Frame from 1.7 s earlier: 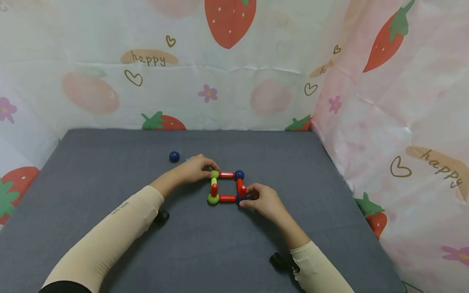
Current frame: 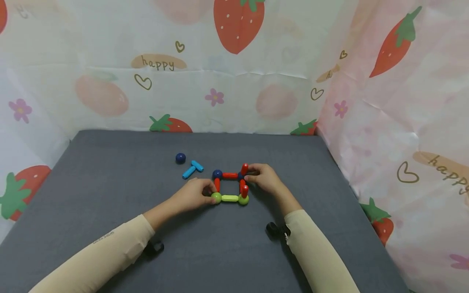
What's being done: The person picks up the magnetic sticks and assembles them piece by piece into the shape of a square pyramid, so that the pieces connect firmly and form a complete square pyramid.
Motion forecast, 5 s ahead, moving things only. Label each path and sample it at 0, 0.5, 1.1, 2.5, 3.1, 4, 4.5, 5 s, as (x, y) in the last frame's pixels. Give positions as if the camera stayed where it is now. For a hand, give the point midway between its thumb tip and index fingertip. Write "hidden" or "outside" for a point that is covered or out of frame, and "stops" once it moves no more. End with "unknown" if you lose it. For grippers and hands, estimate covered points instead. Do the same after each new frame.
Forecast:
light blue magnetic stick: (188, 173) (188, 173) (188, 173) (191, 171) (193, 169) (212, 178) (217, 190) (217, 191)
left hand: (215, 194) (216, 194) (215, 194) (192, 173) (195, 170) (213, 180) (218, 188) (217, 191)

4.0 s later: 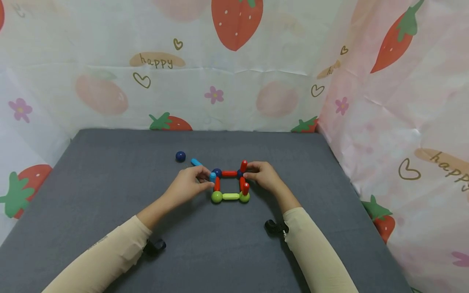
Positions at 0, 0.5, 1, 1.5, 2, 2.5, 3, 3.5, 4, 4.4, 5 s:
light blue magnetic stick: (212, 177) (217, 189) (217, 190) (217, 190) (217, 190) (217, 190) (218, 191) (218, 191) (219, 191) (221, 194) (240, 194)
red magnetic stick: (245, 189) (245, 189) (245, 189) (245, 189) (245, 189) (245, 189) (246, 189) (247, 189) (247, 188) (248, 187) (250, 173)
red magnetic stick: (243, 166) (243, 166) (243, 166) (243, 166) (243, 166) (243, 166) (243, 167) (242, 166) (242, 166) (240, 165) (227, 162)
left hand: (213, 179) (218, 187) (217, 189) (214, 180) (215, 171) (216, 172) (216, 172) (216, 172) (216, 172) (214, 175) (212, 186)
right hand: (240, 170) (240, 170) (240, 170) (240, 170) (240, 170) (239, 170) (240, 170) (246, 179) (243, 191) (243, 190) (244, 176)

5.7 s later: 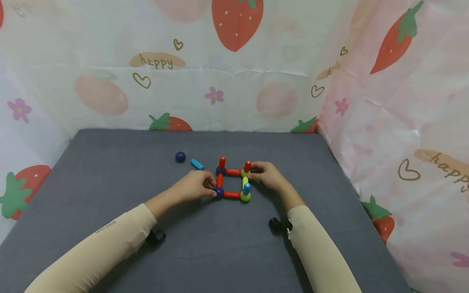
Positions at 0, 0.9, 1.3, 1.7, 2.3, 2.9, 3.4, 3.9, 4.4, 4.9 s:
square frame of magnetic sticks and balls: (232, 184) (232, 183) (232, 183) (232, 183) (232, 183) (232, 183) (229, 186) (219, 189) stops
light blue magnetic stick: (247, 190) (246, 189) (246, 189) (246, 189) (246, 189) (246, 189) (243, 191) (234, 194) stops
light blue magnetic stick: (196, 164) (196, 164) (199, 164) (202, 165) (204, 164) (214, 179) (216, 188) (206, 193) stops
red magnetic stick: (248, 167) (247, 166) (247, 166) (247, 166) (247, 166) (247, 166) (243, 167) (232, 170) stops
red magnetic stick: (222, 163) (222, 163) (222, 163) (222, 163) (222, 163) (222, 163) (217, 166) (206, 169) stops
left hand: (214, 187) (203, 164) (203, 167) (205, 165) (206, 166) (215, 178) (215, 185) (207, 190) stops
right hand: (243, 170) (243, 170) (243, 170) (243, 170) (243, 170) (243, 170) (239, 171) (229, 174) (226, 175) (232, 171)

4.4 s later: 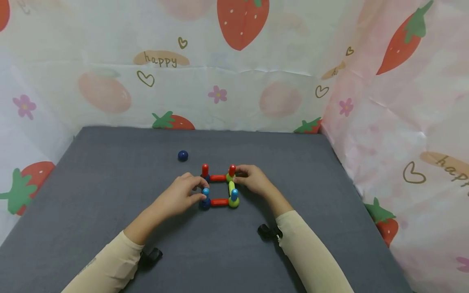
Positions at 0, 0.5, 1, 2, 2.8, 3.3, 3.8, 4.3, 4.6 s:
light blue magnetic stick: (234, 195) (234, 196) (234, 196) (232, 193) (229, 189) stops
right hand: (229, 174) (235, 171) (233, 179) (228, 191) (224, 186) stops

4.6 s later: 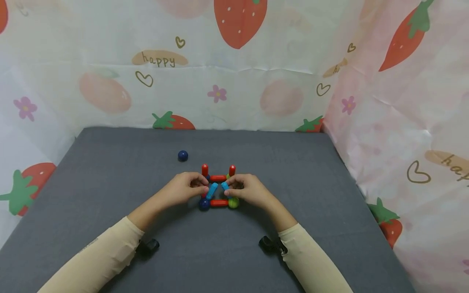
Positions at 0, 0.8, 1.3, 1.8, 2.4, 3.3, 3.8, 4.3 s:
red magnetic stick: (232, 170) (232, 170) (232, 170) (232, 170) (230, 171) (226, 176) stops
red magnetic stick: (204, 170) (205, 170) (206, 169) (208, 170) (210, 172) (214, 177) stops
left hand: (208, 184) (207, 168) (208, 169) (210, 170) (212, 173) (214, 176) stops
right hand: (222, 187) (223, 187) (232, 176) (233, 168) (227, 170) (223, 175) stops

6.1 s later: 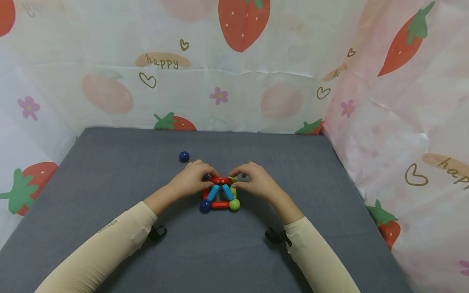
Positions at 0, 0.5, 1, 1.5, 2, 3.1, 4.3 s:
dark blue magnetic ball: (184, 156) (184, 156) (184, 156) (184, 156) (184, 156) (184, 156) (194, 153)
left hand: (215, 179) (215, 179) (214, 179) (207, 174) (196, 160) (188, 155) (197, 153)
right hand: (229, 179) (235, 189) (233, 198) stops

